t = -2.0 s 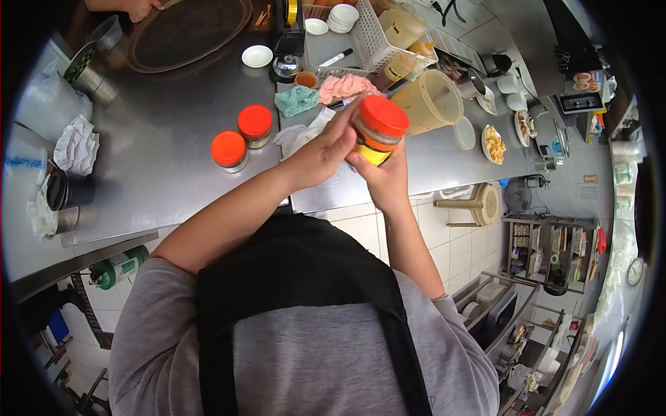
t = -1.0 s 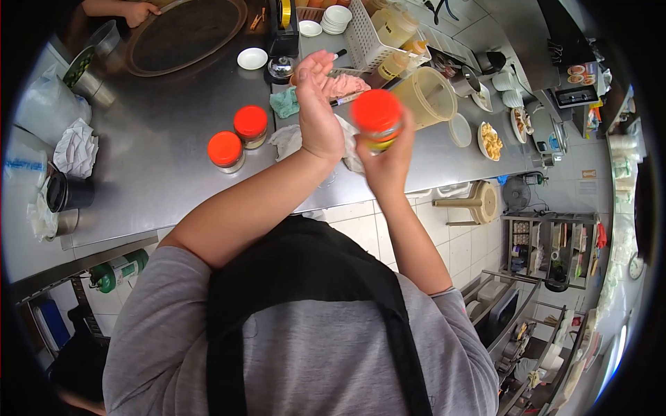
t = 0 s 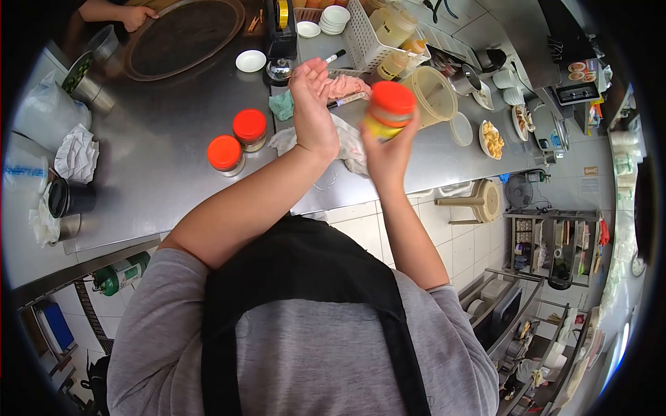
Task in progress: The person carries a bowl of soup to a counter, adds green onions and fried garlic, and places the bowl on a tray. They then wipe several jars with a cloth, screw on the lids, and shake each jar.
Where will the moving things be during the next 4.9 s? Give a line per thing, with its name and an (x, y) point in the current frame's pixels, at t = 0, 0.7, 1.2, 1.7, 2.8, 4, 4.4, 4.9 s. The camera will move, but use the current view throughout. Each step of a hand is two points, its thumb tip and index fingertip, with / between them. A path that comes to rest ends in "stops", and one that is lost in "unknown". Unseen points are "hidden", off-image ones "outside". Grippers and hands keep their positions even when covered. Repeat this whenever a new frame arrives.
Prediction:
red-lidded jar with yellow label: (388, 110) (362, 120) (339, 135) (344, 136) (381, 124) (379, 141) (375, 132) (377, 150)
stained white cloth: (347, 145) (347, 145) (347, 145) (347, 145) (347, 145) (347, 145) (347, 145) (331, 142)
left hand: (293, 69)/(320, 60) (280, 67)/(313, 60) (290, 80)/(308, 77) (342, 96)/(339, 89) (302, 72)/(313, 71) (263, 77)/(281, 86) (281, 85)/(302, 95) (329, 128)/(321, 101)
right hand: (347, 133)/(399, 100) (376, 120)/(361, 113) (337, 145)/(369, 115) (338, 155)/(371, 113) (351, 137)/(386, 113) (406, 125)/(384, 118) (353, 129)/(383, 112) (404, 133)/(382, 126)

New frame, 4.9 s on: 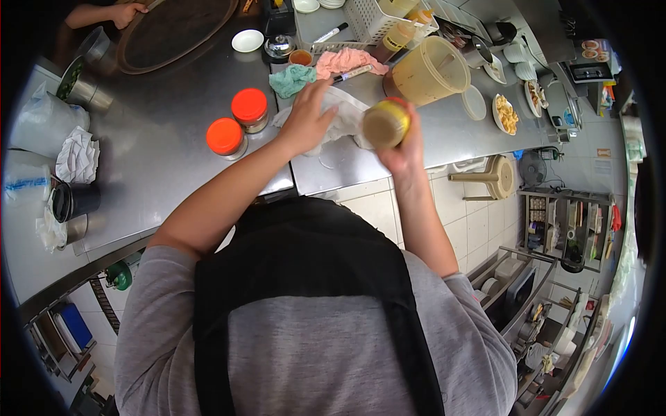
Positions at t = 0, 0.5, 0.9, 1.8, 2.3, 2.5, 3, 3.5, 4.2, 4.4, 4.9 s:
red-lidded jar with yellow label: (386, 124) (436, 158) (450, 161) (326, 124) stops
red-lidded jar with yellow label: (227, 138) (227, 138) (227, 138) (227, 138) (227, 138) (227, 138) (252, 143) (297, 156) (468, 164) (469, 160) (468, 144)
stained white cloth: (335, 116) (375, 132) (382, 132) (337, 109) (359, 113) (359, 113) (359, 113) (359, 113) (391, 117) (389, 123) (393, 131)
left hand: (333, 102)/(323, 75) (384, 168)/(395, 136) (381, 142)/(386, 131) (321, 175)/(309, 128) (305, 156)/(290, 114) (248, 144)/(209, 121) (262, 170)/(229, 106) (307, 189)/(313, 118) (384, 154)/(382, 133) (380, 150)/(373, 139) (381, 180)/(394, 149)
right hand: (415, 106)/(391, 99) (458, 157)/(441, 144) (466, 153)/(447, 145) (332, 128)/(337, 101) (376, 110)/(387, 95) (304, 166)/(303, 136) (241, 176)/(265, 118) (280, 192)/(321, 125) (486, 161)/(456, 149) (491, 155)/(461, 146) (492, 143)/(457, 124)

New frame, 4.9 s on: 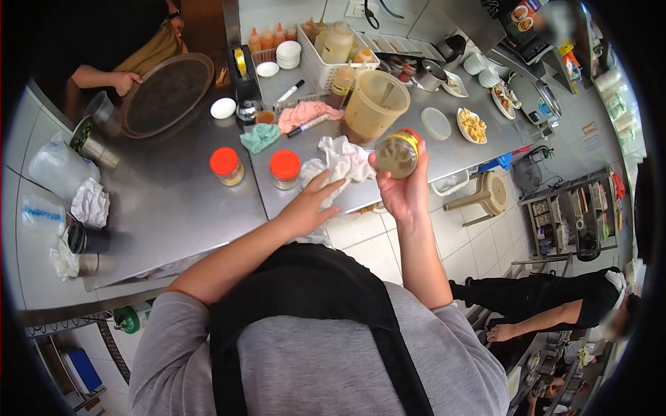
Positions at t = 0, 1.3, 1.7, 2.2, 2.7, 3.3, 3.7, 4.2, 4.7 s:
red-lidded jar with yellow label: (399, 153) (245, 145) (214, 159) (255, 151) (304, 132) (281, 135) (320, 130) (285, 126) (304, 139)
stained white cloth: (339, 163) (312, 180) stops
left hand: (336, 208)/(342, 178) (169, 111)/(223, 101) (175, 109)/(227, 99) (189, 108)/(244, 99) (180, 104)/(240, 96) (207, 107)/(261, 106) (209, 105)/(254, 106) (222, 90)/(262, 86) (287, 112)/(313, 127)
right hand: (419, 145)/(386, 140) (228, 173)/(232, 153) (225, 172)/(232, 153) (245, 172)/(285, 138) (331, 129)/(300, 129) (295, 135)/(303, 129) (340, 130)/(318, 129) (307, 120)/(306, 125) (308, 118)/(321, 112)

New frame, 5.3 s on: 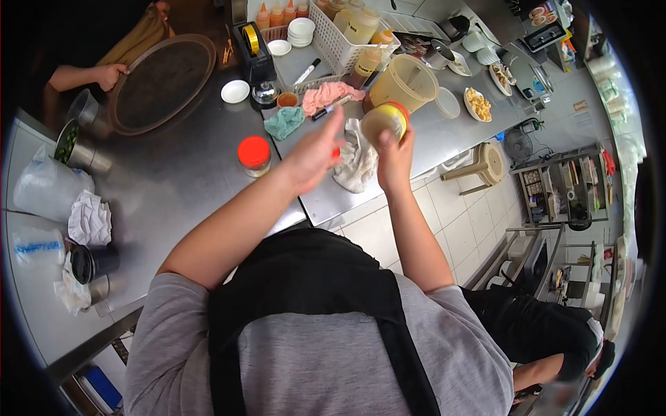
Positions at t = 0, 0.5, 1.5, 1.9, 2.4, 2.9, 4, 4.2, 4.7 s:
red-lidded jar with yellow label: (335, 155) (324, 150) (313, 136) stops
red-lidded jar with yellow label: (385, 124) (388, 132) (397, 146) (401, 141) (387, 130) (395, 124) (372, 108) (366, 111) (383, 124)
stained white cloth: (355, 159) (355, 159) (355, 159) (355, 159) (359, 159) (358, 153) (361, 178) (358, 168) (406, 106)
left hand: (330, 107)/(346, 117) (330, 167)/(336, 146) (384, 135)/(401, 143) (373, 126)/(408, 137) (357, 152)/(356, 145) (351, 185)/(353, 176) (341, 100)/(383, 104) (362, 113)/(374, 104) (394, 135)/(384, 110)
right hand: (384, 130)/(392, 116) (408, 128)/(381, 121) (372, 175)/(423, 113) (373, 173)/(429, 111) (375, 142)/(411, 106) (375, 137)/(410, 105) (363, 145)/(379, 121) (364, 153)/(367, 148) (407, 123)/(400, 106)

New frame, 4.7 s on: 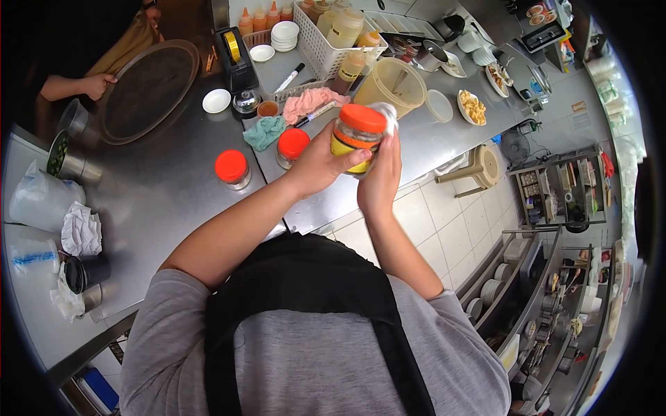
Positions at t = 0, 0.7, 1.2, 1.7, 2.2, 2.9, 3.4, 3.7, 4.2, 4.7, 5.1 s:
red-lidded jar with yellow label: (357, 138) (377, 149) (369, 161) (354, 139) stops
red-lidded jar with yellow label: (232, 170) (232, 170) (232, 170) (232, 170) (231, 169) (326, 176) (352, 171) (369, 163) (363, 165) (378, 153) (368, 157)
stained white cloth: (385, 116) (329, 205) (324, 185) (310, 187) (298, 206) (310, 189) (318, 177) (322, 181) (318, 182) (317, 182) (259, 185)
left hand: (369, 151)/(360, 121) (363, 181)/(352, 120) (317, 204)/(314, 190) (263, 191)/(231, 157) (248, 185)/(229, 160) (320, 208)/(311, 147) (309, 205)/(313, 184) (309, 192)/(313, 171) (306, 187)/(312, 175) (307, 215)/(311, 200) (250, 202)/(246, 193)
right hand: (383, 136)/(378, 117) (386, 146)/(386, 121) (361, 164)/(375, 139) (315, 193)/(340, 162) (304, 216)/(305, 208) (295, 202)/(340, 151) (376, 154)/(347, 154) (396, 151)/(357, 148) (379, 154)/(372, 137) (403, 140)/(366, 134) (408, 143)/(365, 134)

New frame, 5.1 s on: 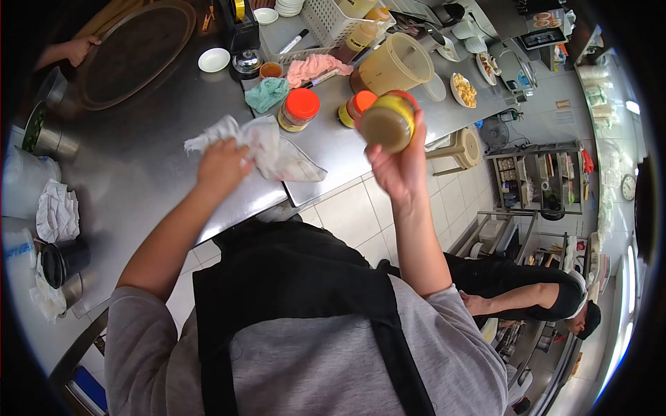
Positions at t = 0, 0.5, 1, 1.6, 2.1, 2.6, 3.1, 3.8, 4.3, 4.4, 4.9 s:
red-lidded jar with yellow label: (388, 122) (386, 110) (374, 96) (333, 108) (383, 132) (433, 121) (426, 108) (440, 105) (433, 98) (405, 103) (410, 87)
stained white cloth: (260, 149) (300, 145) (310, 137) (264, 107) (264, 107) (303, 140) (302, 137) (282, 128) stops
left hand: (249, 167)/(246, 157) (302, 176)/(317, 145) (300, 175)/(322, 150) (338, 120)/(331, 76) (325, 147)/(336, 120) (321, 169)/(327, 153) (334, 157)/(339, 146) (339, 78)/(356, 89) (331, 63)/(359, 86) (325, 60)/(356, 86) unknown
right hand: (429, 112)/(389, 99) (417, 102)/(370, 85) (393, 90)/(377, 81) (316, 135)/(380, 95) (361, 131)/(406, 124) (399, 121)/(455, 114) (414, 100)/(455, 104) (399, 101)/(462, 98) (396, 95)/(454, 90) (387, 97)/(443, 87) (393, 79)/(438, 76)

